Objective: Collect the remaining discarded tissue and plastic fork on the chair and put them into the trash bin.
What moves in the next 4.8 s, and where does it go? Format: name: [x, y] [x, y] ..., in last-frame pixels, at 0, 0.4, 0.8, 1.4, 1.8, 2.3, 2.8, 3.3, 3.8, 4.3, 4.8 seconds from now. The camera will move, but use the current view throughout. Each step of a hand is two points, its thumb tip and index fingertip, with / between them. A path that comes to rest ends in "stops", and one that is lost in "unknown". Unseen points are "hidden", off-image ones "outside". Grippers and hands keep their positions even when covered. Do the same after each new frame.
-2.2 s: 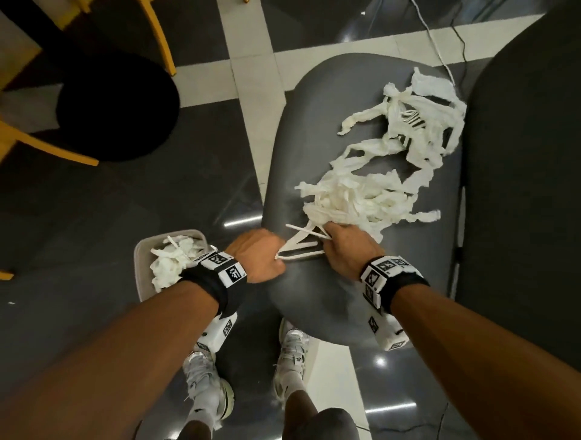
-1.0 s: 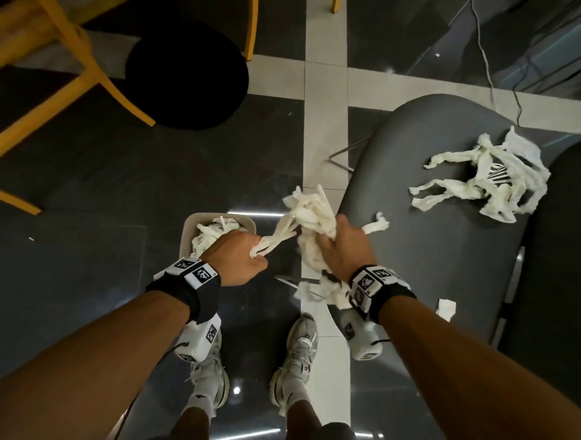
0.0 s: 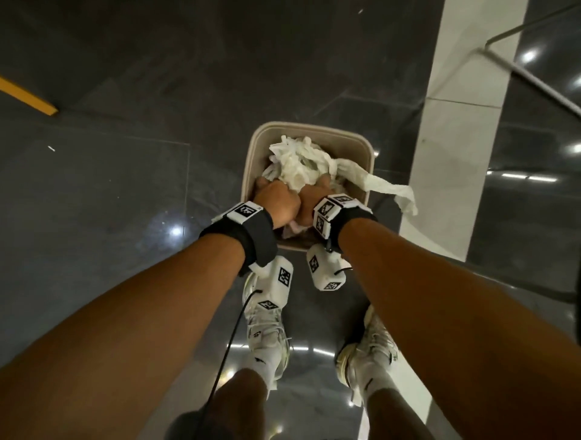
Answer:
white tissue bunch with plastic cutlery: [301, 168] [307, 186] [307, 186] [307, 186] [307, 186] [306, 185] [302, 181] [315, 190] hidden hidden hidden
left hand: [285, 192]/[286, 197] [285, 180]/[283, 175] [264, 181]/[269, 156] [263, 179]/[264, 153] [264, 190]/[264, 163] [269, 198]/[268, 177] [263, 194]/[268, 170] [282, 169]/[280, 138] outside outside outside
right hand: [291, 221]/[299, 196] [338, 184]/[329, 176] [377, 210]/[371, 219] [349, 229]/[350, 228] [375, 165]/[370, 159] [377, 121]/[370, 128] [291, 228]/[301, 224] [345, 203]/[344, 174] outside outside outside

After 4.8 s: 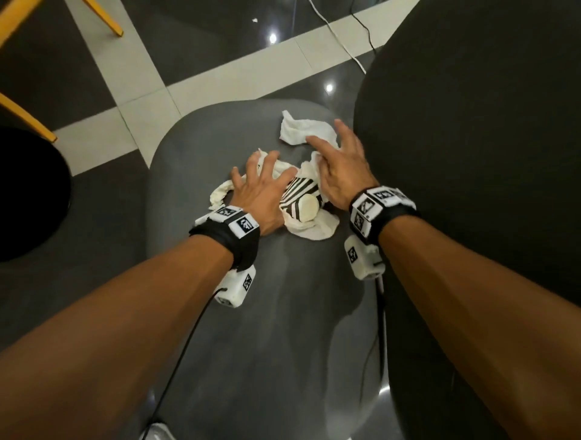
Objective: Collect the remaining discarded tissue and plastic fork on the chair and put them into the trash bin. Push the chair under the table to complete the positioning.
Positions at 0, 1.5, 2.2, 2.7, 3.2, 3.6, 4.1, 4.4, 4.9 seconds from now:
tissue pile with striped paper cup: [295, 192] [62, 392] [81, 390] [91, 375] [91, 396] stops
left hand: [284, 217]/[293, 170] [28, 418]/[34, 384] [66, 421]/[57, 399] [95, 404]/[107, 395] outside outside outside outside outside
right hand: [322, 163]/[309, 143] [50, 413]/[55, 382] [83, 414]/[86, 366] [95, 412]/[94, 381] outside outside outside outside outside

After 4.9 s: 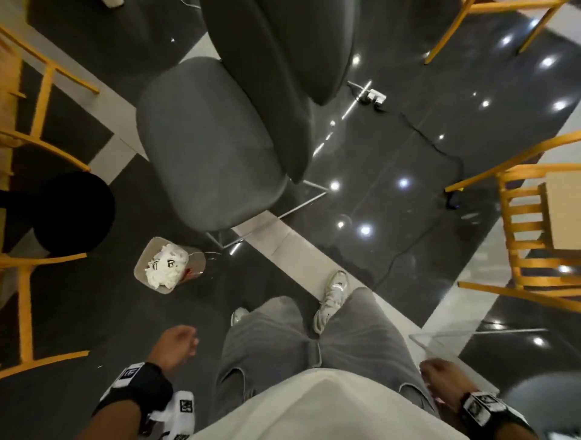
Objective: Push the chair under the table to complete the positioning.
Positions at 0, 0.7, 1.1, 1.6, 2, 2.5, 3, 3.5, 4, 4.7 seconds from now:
gray padded chair: [245, 122] [245, 122] [245, 122] [245, 122] [222, 109] [215, 127] [220, 133] [238, 149] [231, 151] [221, 152]
left hand: [190, 337]/[196, 338] [283, 222]/[290, 222] [282, 151]/[286, 152] outside outside outside outside outside/[321, 10] [289, 6]/[312, 38] [238, 13]/[260, 41]
right hand: [423, 372]/[420, 383] [477, 215]/[481, 225] [447, 93]/[457, 97] [385, 13]/[391, 17] outside outside outside outside outside outside

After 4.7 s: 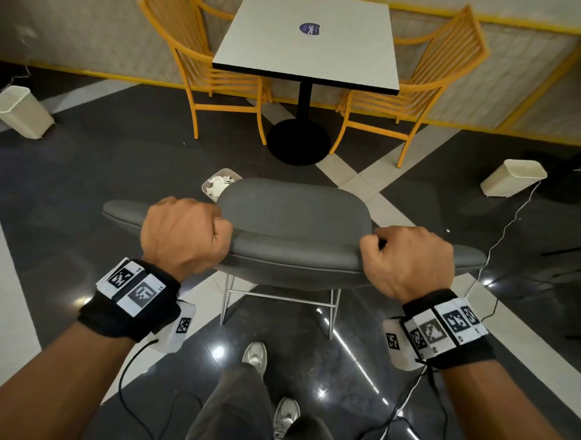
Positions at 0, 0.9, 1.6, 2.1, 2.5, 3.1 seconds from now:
gray padded chair: [292, 243] [292, 189] [296, 159] [297, 140] [299, 138] [297, 131]
left hand: [215, 222]/[201, 239] [228, 98]/[217, 115] [252, 48]/[242, 65] [257, 25]/[248, 40] [260, 23]/[252, 38] [259, 24]/[254, 39]
right hand: [374, 237]/[391, 265] [342, 113]/[356, 133] [349, 60]/[360, 75] [346, 35]/[356, 50] [349, 32]/[357, 47] [345, 37]/[345, 47]

